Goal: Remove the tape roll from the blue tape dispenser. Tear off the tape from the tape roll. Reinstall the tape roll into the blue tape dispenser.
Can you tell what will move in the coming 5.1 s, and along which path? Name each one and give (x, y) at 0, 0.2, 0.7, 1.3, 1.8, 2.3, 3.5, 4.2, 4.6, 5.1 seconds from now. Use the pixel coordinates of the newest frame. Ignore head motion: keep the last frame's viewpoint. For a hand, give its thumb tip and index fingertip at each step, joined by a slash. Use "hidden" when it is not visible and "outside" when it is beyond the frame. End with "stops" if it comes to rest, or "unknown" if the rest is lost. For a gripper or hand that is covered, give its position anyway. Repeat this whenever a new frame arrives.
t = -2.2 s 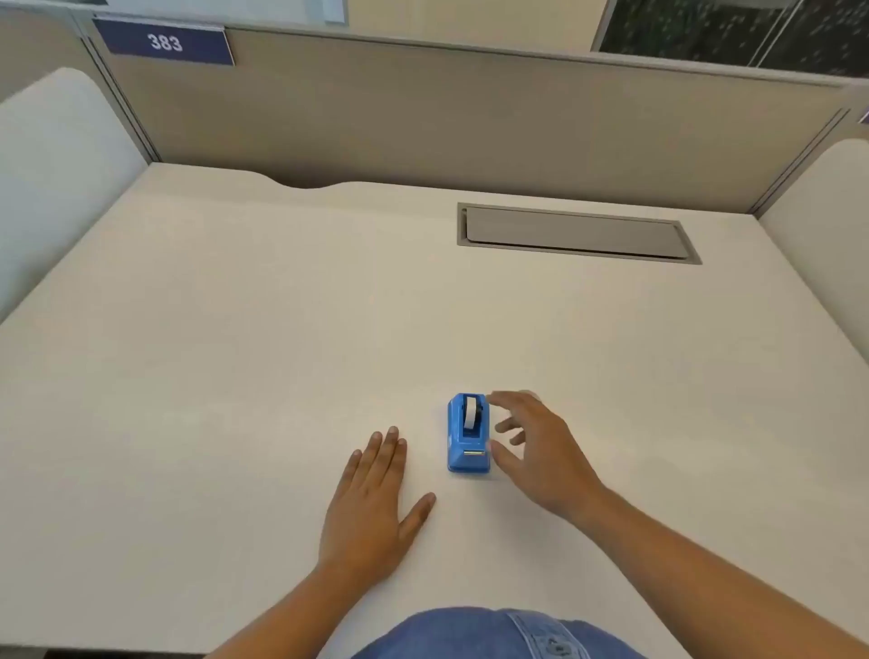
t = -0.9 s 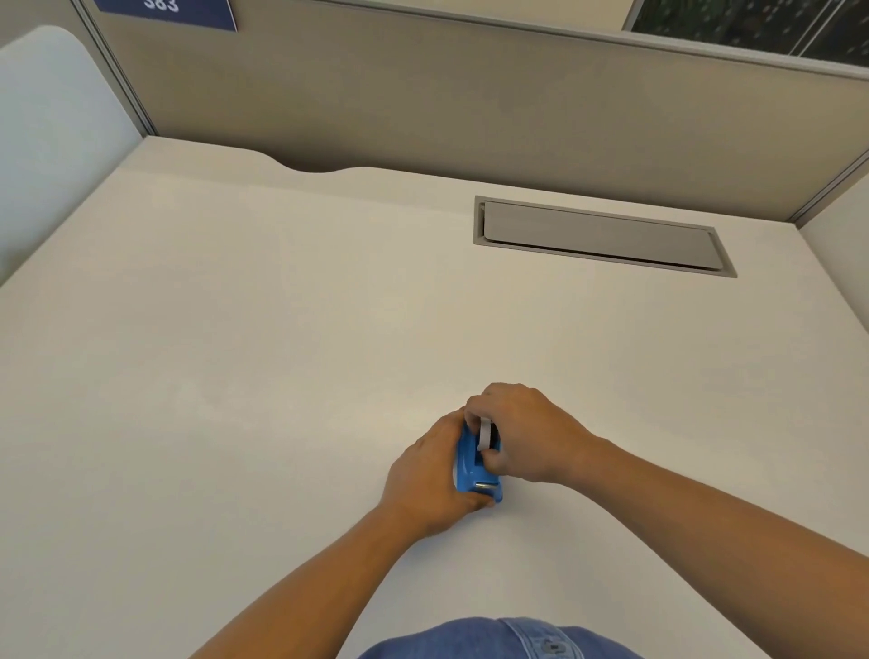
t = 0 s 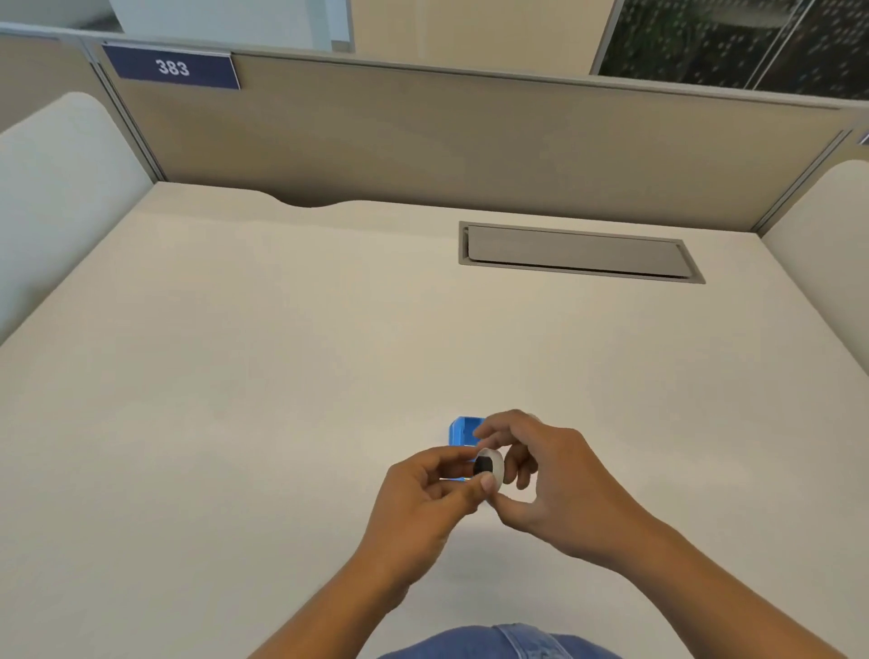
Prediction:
white tape roll: (489, 469) (498, 476) (506, 493) (500, 505) (505, 520) (501, 492) (557, 465) (549, 469) stops
black tape spindle: (483, 467) (502, 477) (519, 492) (519, 500) (518, 481) (518, 463) (462, 411) (466, 413) (462, 415) (496, 465)
clear tape roll: (529, 426) (529, 426) (529, 426) (529, 426) (529, 426) (529, 426) (529, 426) (528, 422) (508, 408) (517, 468)
left hand: (495, 478)/(487, 452) (496, 484)/(491, 464) (496, 488)/(504, 478) (494, 485)/(497, 458) (517, 513)/(508, 450) (501, 466)/(509, 467) (468, 422)/(463, 401) (474, 429)/(466, 405) (468, 431)/(458, 395) (507, 490)/(489, 453)
right hand: (486, 491)/(474, 440) (485, 496)/(492, 432) (501, 522)/(506, 464) (496, 529)/(492, 474) (522, 491)/(521, 453) (505, 480)/(507, 438) (563, 464)/(559, 457) (522, 437)/(521, 402) (505, 423)/(501, 387) (515, 493)/(517, 432)

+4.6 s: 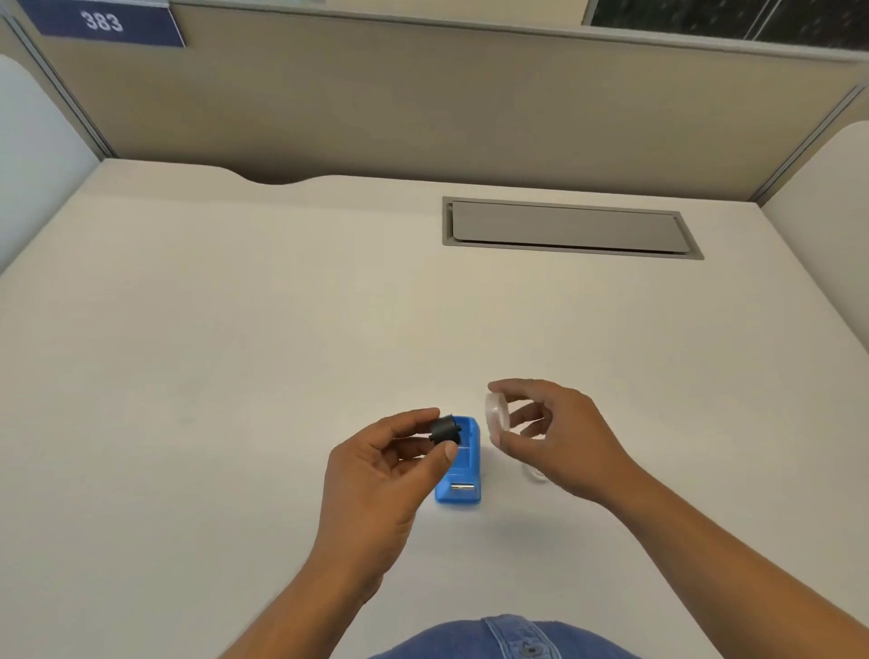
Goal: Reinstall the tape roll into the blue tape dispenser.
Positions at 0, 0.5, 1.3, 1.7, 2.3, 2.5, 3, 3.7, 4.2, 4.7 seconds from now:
black tape spindle: (445, 431) (482, 499) (489, 561) (499, 564) (492, 536) (490, 528) (475, 468) (462, 436) stops
clear tape roll: (497, 417) (505, 510) (506, 576) (498, 578) (474, 544) (475, 534) (470, 470) (459, 436) stops
left hand: (452, 447)/(441, 408) (496, 528)/(475, 486) (486, 591)/(483, 539) (478, 561)/(484, 559) (486, 541)/(477, 535) (478, 529)/(467, 535) (453, 471)/(463, 468) (449, 434)/(452, 428) (471, 499)/(450, 399) (470, 487)/(452, 406)
right hand: (494, 429)/(489, 388) (505, 535)/(506, 462) (497, 602)/(506, 516) (489, 616)/(502, 528) (501, 536)/(500, 525) (497, 523)/(493, 526) (485, 467)/(481, 467) (472, 440)/(471, 432) (475, 439)/(475, 432) (468, 461)/(462, 406)

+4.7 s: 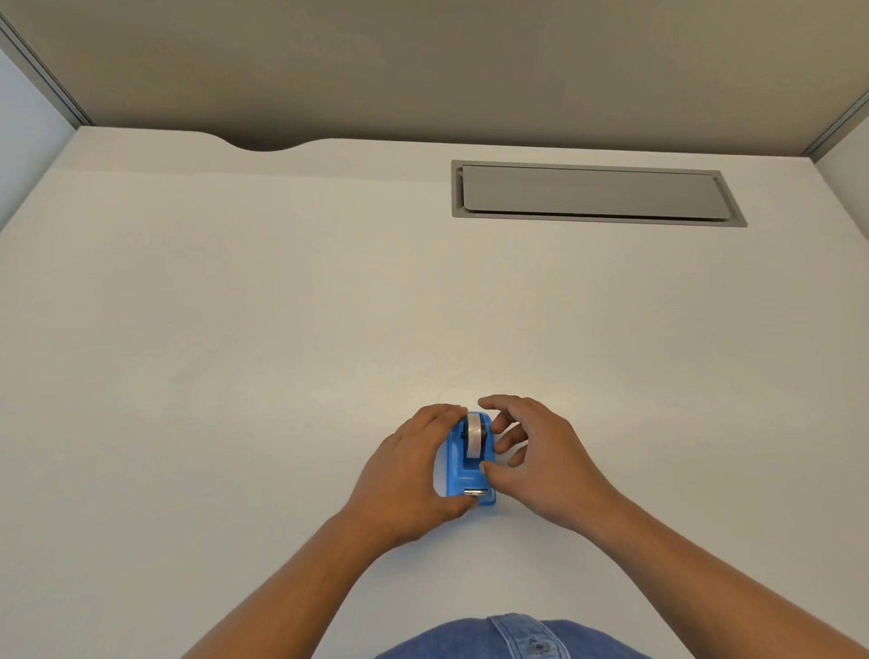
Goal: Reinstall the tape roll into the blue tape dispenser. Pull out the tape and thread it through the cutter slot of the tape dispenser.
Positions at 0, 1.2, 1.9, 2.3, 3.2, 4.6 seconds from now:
right hand: (483, 466)/(476, 405) (482, 454)/(469, 414) (485, 458)/(475, 431) (487, 456)/(479, 434) (480, 456)/(464, 422) (488, 449)/(459, 422)

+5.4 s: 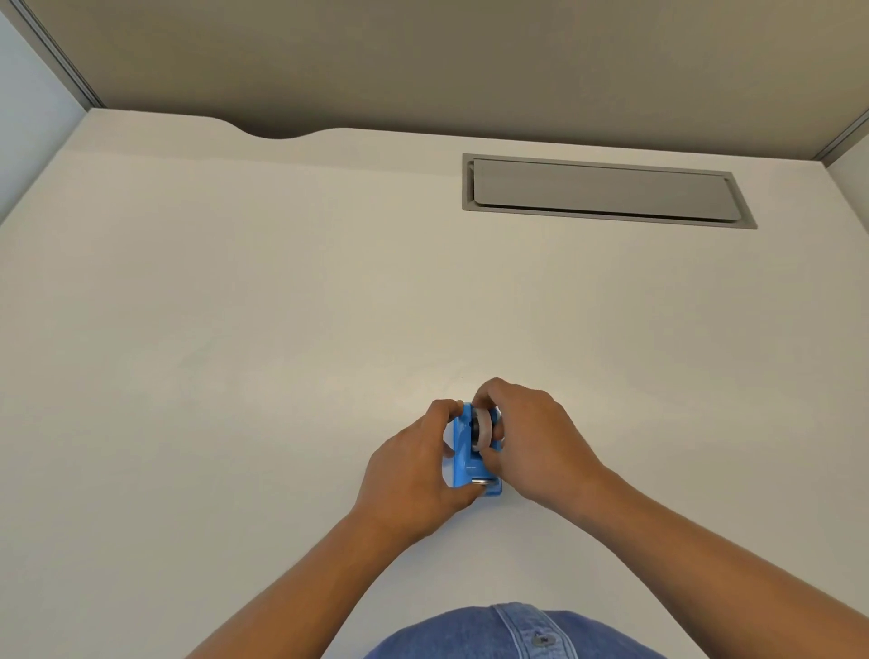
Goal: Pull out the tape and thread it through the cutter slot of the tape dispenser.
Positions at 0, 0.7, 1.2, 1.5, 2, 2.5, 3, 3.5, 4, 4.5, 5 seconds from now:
left hand: (495, 489)/(465, 409) (485, 441)/(480, 395) (483, 437)/(480, 399) (478, 441)/(478, 408) (480, 446)/(479, 408) (468, 491)/(479, 409) (476, 492)/(471, 393) (482, 495)/(469, 392) stops
right hand: (487, 449)/(475, 411) (481, 428)/(480, 428) (489, 431)/(481, 427) (492, 428)/(493, 437) (487, 427)/(488, 422) (486, 450)/(491, 452) (488, 477)/(493, 486) (479, 501)/(484, 503) (479, 527)/(489, 525) (479, 530)/(488, 525) (500, 510)/(507, 504)

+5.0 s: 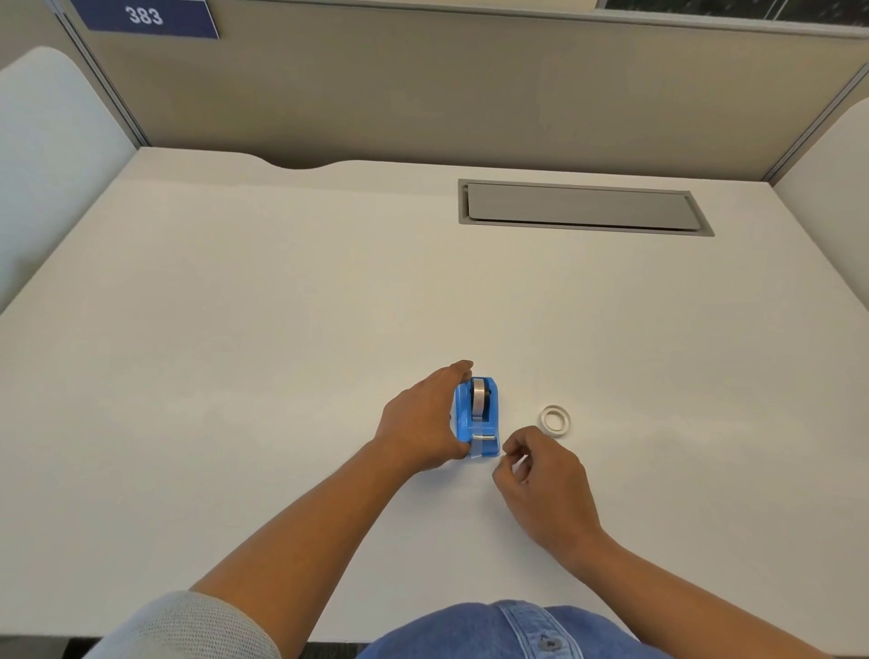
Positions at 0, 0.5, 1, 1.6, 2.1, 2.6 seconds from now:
right hand: (498, 459)/(503, 450) (482, 462)/(483, 452) (488, 464)/(489, 458) (504, 463)/(502, 449) (481, 445)/(496, 437) (480, 451)/(502, 447)

